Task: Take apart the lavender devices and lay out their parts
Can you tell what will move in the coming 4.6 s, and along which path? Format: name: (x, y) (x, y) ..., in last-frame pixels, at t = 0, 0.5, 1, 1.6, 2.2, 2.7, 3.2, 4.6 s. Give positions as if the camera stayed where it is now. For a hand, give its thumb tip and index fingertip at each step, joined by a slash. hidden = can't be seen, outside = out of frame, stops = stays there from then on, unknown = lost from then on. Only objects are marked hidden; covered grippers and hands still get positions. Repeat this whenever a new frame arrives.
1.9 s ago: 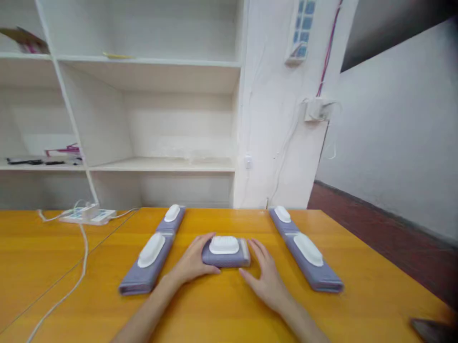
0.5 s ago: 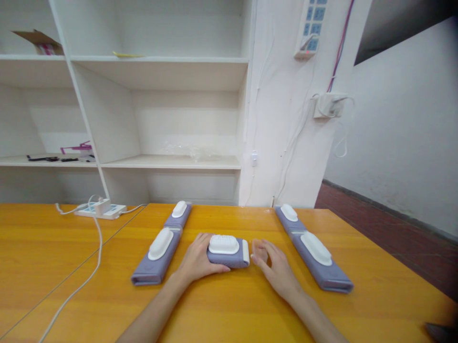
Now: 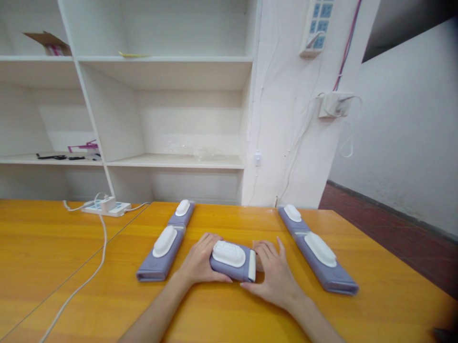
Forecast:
lavender device housing: (235, 264) (231, 257) (233, 254) (233, 257) (232, 249) (237, 261) (234, 264) (234, 266)
white oval brush: (229, 253) (224, 247) (227, 245) (228, 246) (225, 239) (234, 251) (231, 253) (229, 254)
white roller with clear cover: (253, 266) (254, 255) (264, 249) (254, 253) (260, 244) (264, 246) stops
lavender base cap: (215, 260) (213, 257) (215, 256) (216, 258) (216, 254) (238, 285) (235, 291) (234, 291)
left hand: (230, 285)/(227, 241) (230, 276)/(223, 239) (230, 270)/(222, 234) (231, 272)/(223, 236) (229, 257)/(217, 226) (243, 281)/(234, 240) (238, 269)/(228, 237) (234, 277)/(230, 233)
right hand: (246, 286)/(250, 251) (247, 269)/(255, 249) (258, 248)/(265, 240) (254, 258)/(253, 243) (260, 254)/(260, 238) (242, 281)/(244, 247) (234, 305)/(236, 256) (234, 302)/(236, 255)

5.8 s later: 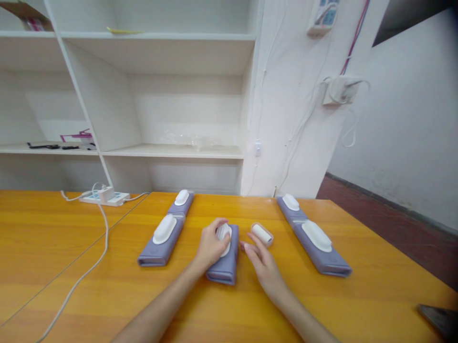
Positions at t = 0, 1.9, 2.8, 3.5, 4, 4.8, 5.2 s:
lavender device housing: (228, 251) (230, 225) (229, 236) (234, 240) (232, 232) (233, 226) (234, 216)
white oval brush: (224, 237) (219, 235) (224, 221) (235, 224) (213, 207) (205, 228) (205, 228)
lavender base cap: (222, 273) (227, 252) (224, 257) (227, 259) (227, 251) (237, 243) (236, 239)
left hand: (230, 234)/(230, 222) (226, 213)/(231, 222) (231, 219)/(220, 220) (240, 226)/(231, 221) (218, 208)/(208, 207) (240, 240)/(231, 227) (239, 242)/(221, 218)
right hand: (246, 250)/(247, 233) (233, 219)/(239, 211) (233, 227)/(232, 222) (225, 256)/(239, 228) (231, 251)/(241, 230) (244, 242)/(246, 232) (243, 243)/(250, 225)

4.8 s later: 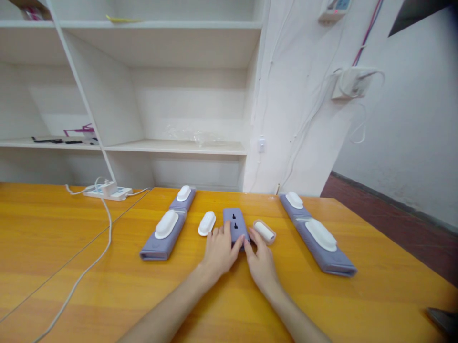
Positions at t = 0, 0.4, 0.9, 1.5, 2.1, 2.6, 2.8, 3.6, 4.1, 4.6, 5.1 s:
lavender device housing: (235, 222) (235, 213) (244, 216) (244, 215) (234, 222) (236, 221) (234, 222) (230, 224) (231, 225) (228, 222) (214, 204)
lavender base cap: (238, 239) (238, 235) (242, 239) (242, 238) (242, 245) (242, 246) (242, 247) (240, 249) stops
left hand: (241, 236)/(233, 224) (240, 238)/(223, 214) (238, 235)/(231, 216) (235, 233)/(231, 217) (237, 233)/(237, 222) (238, 232)/(238, 221) (237, 230)/(215, 206) (235, 223)/(229, 208) (234, 221)/(229, 207) (232, 217)/(229, 203) (213, 195)/(208, 191)
right hand: (246, 239)/(248, 228) (244, 240)/(252, 222) (243, 242)/(251, 222) (243, 240)/(244, 221) (240, 249)/(240, 223) (241, 251)/(240, 224) (240, 253)/(238, 225) (238, 254)/(236, 227) (238, 255)/(235, 231) (233, 254)/(232, 228) (238, 253)/(239, 228)

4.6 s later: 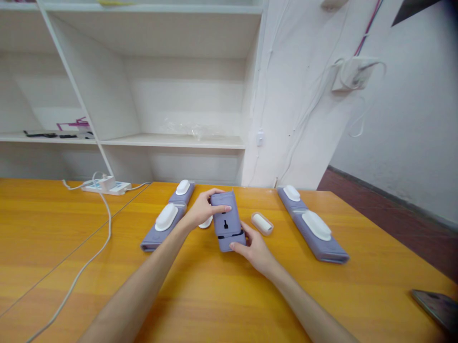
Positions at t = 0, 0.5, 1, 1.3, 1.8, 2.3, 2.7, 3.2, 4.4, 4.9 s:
lavender device housing: (226, 213) (212, 197) (202, 198) (228, 219) (229, 217) (231, 217) (226, 221) stops
lavender base cap: (233, 243) (236, 241) (261, 224) (261, 223) (258, 225) (256, 225) (248, 225) (248, 225) (247, 237) (247, 237)
long metal spring: hidden (226, 224) (271, 203) (255, 199) (250, 201) (250, 201) (246, 201) (242, 198) (240, 217) (239, 207)
small slotted lavender plate: hidden hidden (286, 191) (250, 183) (246, 185) (248, 185) (248, 185) (240, 182) (255, 219) (261, 220)
left hand: (230, 210)/(227, 196) (211, 188)/(206, 185) (204, 188)/(193, 187) (234, 206)/(223, 200) (234, 206)/(225, 204) (231, 201)/(226, 198) (246, 208)/(244, 201) (246, 206)/(243, 201) (235, 224)/(235, 216) (232, 206)/(222, 218)
right hand: (231, 245)/(230, 220) (236, 244)/(237, 221) (259, 224)/(266, 212) (258, 225)/(265, 213) (255, 227)/(261, 213) (253, 227)/(258, 214) (246, 229)/(253, 214) (249, 228)/(252, 214) (255, 222)/(254, 215) (259, 221)/(260, 211)

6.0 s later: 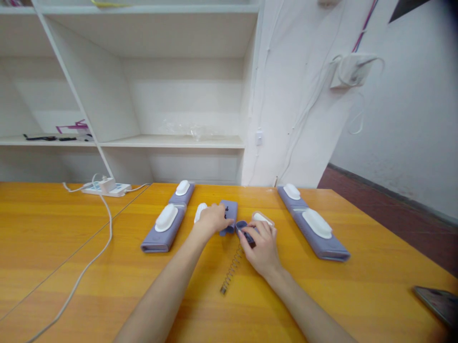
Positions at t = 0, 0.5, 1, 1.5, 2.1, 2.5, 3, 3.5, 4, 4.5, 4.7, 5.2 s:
lavender device housing: (229, 215) (227, 205) (233, 198) (236, 193) stops
white oval brush: (200, 212) (200, 212) (200, 212) (200, 212) (208, 198) (217, 196) (239, 192) (238, 187) (236, 186) (235, 183) stops
small slotted lavender plate: (250, 237) (252, 241) (253, 241) (255, 241) (260, 235) (261, 234) (262, 234) (263, 234) (262, 234) (261, 231) (262, 229) (256, 228)
left hand: (233, 221)/(224, 213) (232, 208)/(224, 204) (236, 208)/(234, 201) (233, 205)/(233, 194) (211, 210)/(208, 200) (215, 200)/(212, 190) (235, 200)/(235, 189) (233, 193)/(237, 185) (243, 200)/(239, 193) (244, 195)/(239, 190) (244, 193)/(239, 189) (237, 202)/(233, 196)
right hand: (243, 233)/(242, 231) (244, 232)/(246, 239) (245, 232)/(246, 239) (245, 232)/(246, 240) (254, 229)/(251, 227) (252, 227)/(254, 225) (253, 229)/(251, 227) (255, 228)/(252, 227) (254, 228)/(251, 227) (254, 227)/(251, 226) (255, 226)/(252, 225) (259, 218)/(260, 214)

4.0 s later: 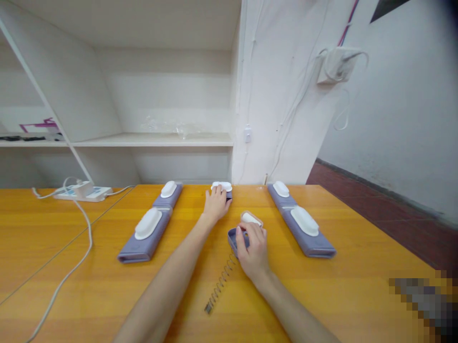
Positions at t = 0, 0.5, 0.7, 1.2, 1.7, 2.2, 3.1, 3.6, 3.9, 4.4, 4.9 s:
white roller with clear cover: (251, 220) (251, 220) (251, 220) (249, 218) (244, 196) (219, 189) stops
lavender base cap: (235, 241) (235, 241) (235, 241) (235, 241) (235, 241) (235, 241) (231, 241) (230, 247) (232, 229) (239, 197) (235, 197)
long metal spring: (220, 286) (220, 286) (220, 286) (220, 286) (220, 286) (220, 286) (215, 288) (204, 224) (199, 211) (207, 194) (210, 200)
left hand: (232, 200)/(228, 192) (232, 194)/(228, 190) (233, 193)/(228, 188) (225, 203)/(221, 196) (223, 223)/(220, 221) (222, 223)/(218, 222) (238, 257)/(232, 229) (215, 208)/(212, 197) (202, 202)/(198, 196) (210, 200)/(207, 193) (214, 205)/(215, 197)
right hand: (240, 231)/(237, 229) (241, 229)/(238, 228) (242, 228)/(239, 227) (248, 218)/(249, 213) (245, 201)/(242, 193) (222, 192)/(220, 188) (241, 247)/(239, 236) (233, 268)/(238, 259) (237, 236)/(236, 234) (239, 201)/(243, 201) (237, 205)/(238, 191)

